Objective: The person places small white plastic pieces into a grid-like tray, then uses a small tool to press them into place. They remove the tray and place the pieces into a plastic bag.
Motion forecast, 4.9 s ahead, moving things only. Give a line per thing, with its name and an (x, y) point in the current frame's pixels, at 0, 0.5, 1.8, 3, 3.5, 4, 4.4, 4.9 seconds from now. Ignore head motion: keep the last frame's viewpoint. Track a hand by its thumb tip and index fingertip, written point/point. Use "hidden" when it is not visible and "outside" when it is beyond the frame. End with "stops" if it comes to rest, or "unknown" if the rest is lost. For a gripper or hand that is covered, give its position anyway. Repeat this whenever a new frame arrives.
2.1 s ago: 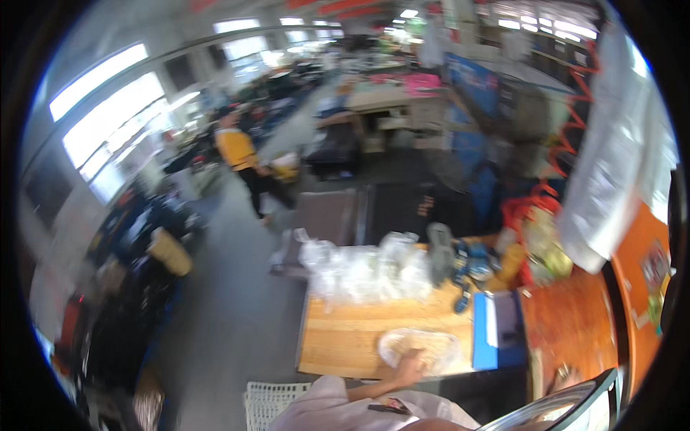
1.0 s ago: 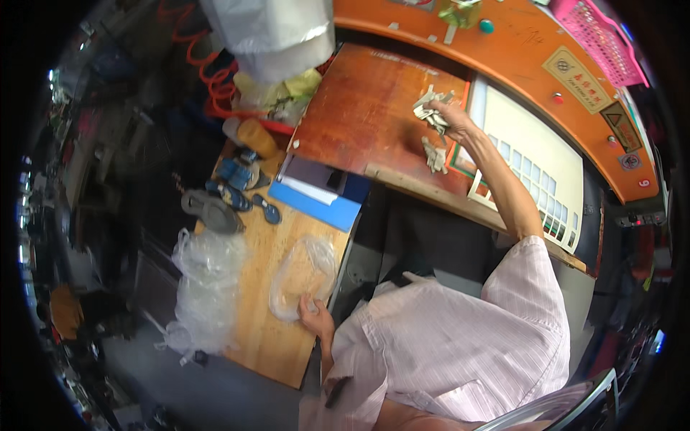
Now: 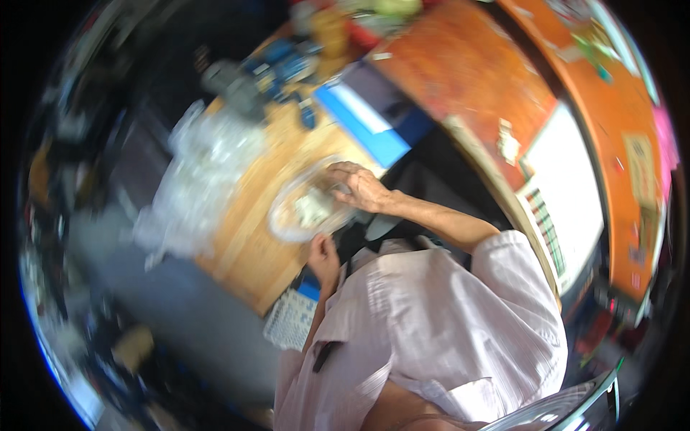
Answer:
clear plastic bag: (309, 203) (323, 199) (315, 199) (313, 200) (311, 201) (315, 200) (313, 208) (315, 201)
bunch of small white plastic pieces: (508, 142) (504, 142) hidden (363, 175) hidden hidden hidden hidden
left hand: (328, 239)/(324, 233) (354, 199)/(353, 192) (405, 168)/(409, 161) (299, 222)/(307, 217) (339, 212)/(342, 209) (333, 213)/(337, 209) (311, 221)/(314, 220) (286, 226)/(281, 232)
right hand: (337, 195)/(328, 172) (489, 155)/(507, 134) (519, 116)/(518, 117) (360, 177)/(355, 164) (497, 114)/(504, 130) (502, 112)/(507, 120) (360, 175)/(362, 171) (340, 176)/(355, 168)

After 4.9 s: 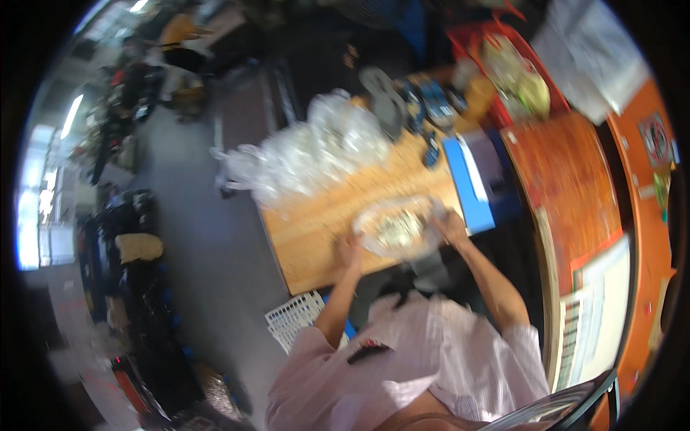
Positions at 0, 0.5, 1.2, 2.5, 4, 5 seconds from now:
clear plastic bag: (399, 227) (401, 232) (417, 230) (417, 228) (408, 235) (417, 234)
left hand: (361, 235)/(352, 238) (360, 233)/(362, 232) (368, 218)/(369, 221) (350, 218)/(353, 215) (394, 228)/(409, 203) (387, 243)/(390, 250)
right hand: (428, 219)/(442, 219) (436, 220)/(437, 219) (448, 224)/(452, 218) (482, 213)/(478, 217) (417, 233)/(406, 222) (454, 194)/(448, 194)

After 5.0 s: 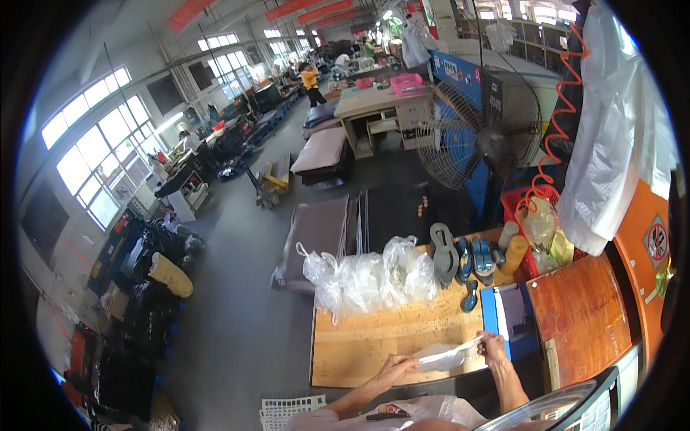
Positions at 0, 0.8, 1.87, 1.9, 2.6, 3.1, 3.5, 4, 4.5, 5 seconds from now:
clear plastic bag: (444, 357) (450, 359) (452, 358) (451, 358) (458, 363) (452, 363) (450, 365) (449, 363) (447, 357) (437, 348)
left hand: (417, 361)/(418, 368) (448, 356)/(454, 347) (422, 362)/(422, 371) (422, 363)/(422, 372) (449, 363)/(458, 353) (450, 354)/(453, 351) (430, 373)/(432, 377) (428, 368)/(432, 368) (451, 370)/(446, 347) (427, 344)/(428, 341)
right hand: (481, 333)/(476, 332) (455, 352)/(457, 351) (480, 337)/(478, 336) (482, 337)/(481, 335) (459, 359)/(459, 360) (446, 361)/(447, 364) (473, 345)/(470, 346) (474, 347)/(473, 346) (447, 359)/(442, 357) (474, 200)/(475, 150)

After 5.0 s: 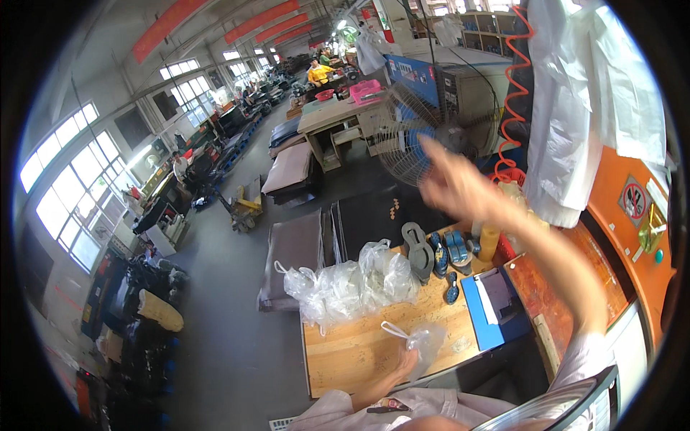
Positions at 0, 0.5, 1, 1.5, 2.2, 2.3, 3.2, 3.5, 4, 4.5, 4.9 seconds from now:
clear plastic bag: (424, 343) (412, 342) (414, 338) (413, 342) (411, 343) (411, 343) (399, 342) stops
left hand: (417, 341)/(418, 338) (413, 346)/(406, 345) (419, 350)/(404, 340) (411, 350)/(404, 344) (407, 354)/(400, 350) (408, 354)/(400, 350) (305, 229)/(291, 216) (316, 213)/(299, 199) (362, 261)/(359, 255) (400, 360)/(385, 336) (400, 354)/(399, 353)
right hand: (432, 195)/(427, 147) (427, 277)/(428, 263) (450, 357)/(452, 346) (389, 71)/(393, 25) (438, 342)/(440, 334) (446, 356)/(448, 348) (462, 425)/(454, 421) (470, 426)/(462, 423) (474, 426)/(462, 420) outside (487, 422)/(484, 420)

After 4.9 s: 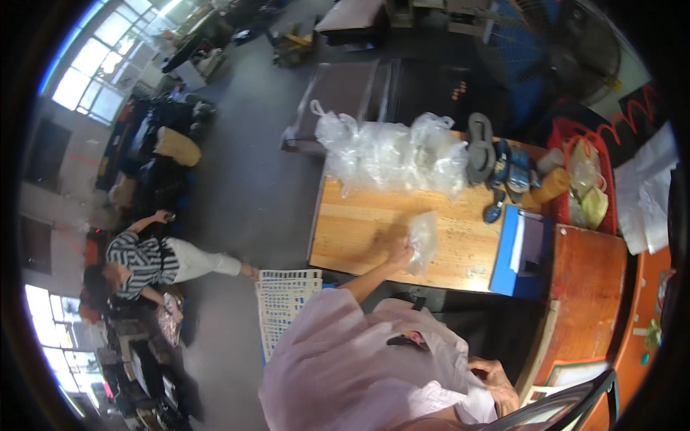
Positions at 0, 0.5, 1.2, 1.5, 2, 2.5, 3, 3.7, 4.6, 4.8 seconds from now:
clear plastic bag: (422, 241) (475, 123) (457, 159) hidden hidden hidden hidden hidden hidden hidden
cream sheet with grid of cutouts: (571, 379) (571, 379) (571, 379) (571, 379) (571, 379) (571, 379) outside (533, 426) (540, 420) (540, 420)
left hand: (414, 247)/(413, 245) (447, 133)/(451, 122) (445, 173)/(440, 148) (470, 281)/(483, 276) (531, 369)/(541, 361) (546, 350)/(547, 341) (552, 354)/(541, 351) (546, 348)/(538, 342) (531, 386)/(539, 375) (521, 386)/(528, 377)
right hand: (462, 377)/(461, 374) (450, 382)/(447, 382) (436, 373)/(430, 370) (464, 386)/(456, 378) unknown

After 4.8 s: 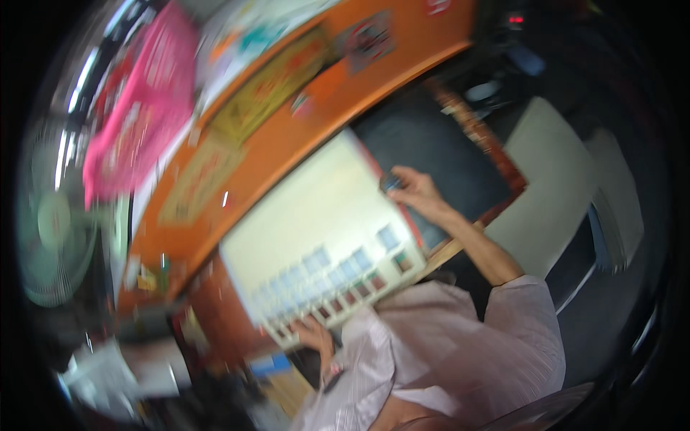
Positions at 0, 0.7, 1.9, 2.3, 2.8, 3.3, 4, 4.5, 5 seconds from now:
clear plastic bag: hidden hidden hidden hidden hidden hidden (261, 407) (257, 424) (251, 422)
small dark metal cutting die: (390, 183) (338, 246) (307, 235) (314, 238) (338, 223) (319, 236) stops
left hand: (306, 317)/(298, 316) (320, 314)/(314, 315) (305, 263)/(301, 263) (298, 283)/(294, 285) (311, 301)/(299, 298) (338, 373)/(332, 372) (269, 406)/(261, 409) outside/(249, 427) (235, 428)/(234, 422)
right hand: (388, 192)/(386, 173) (354, 254)/(334, 231) (314, 247)/(301, 217) (319, 248)/(307, 220) (348, 231)/(332, 200) (321, 223)/(313, 202) (303, 381)/(303, 378) (297, 393)/(298, 390) (241, 410)/(249, 406)

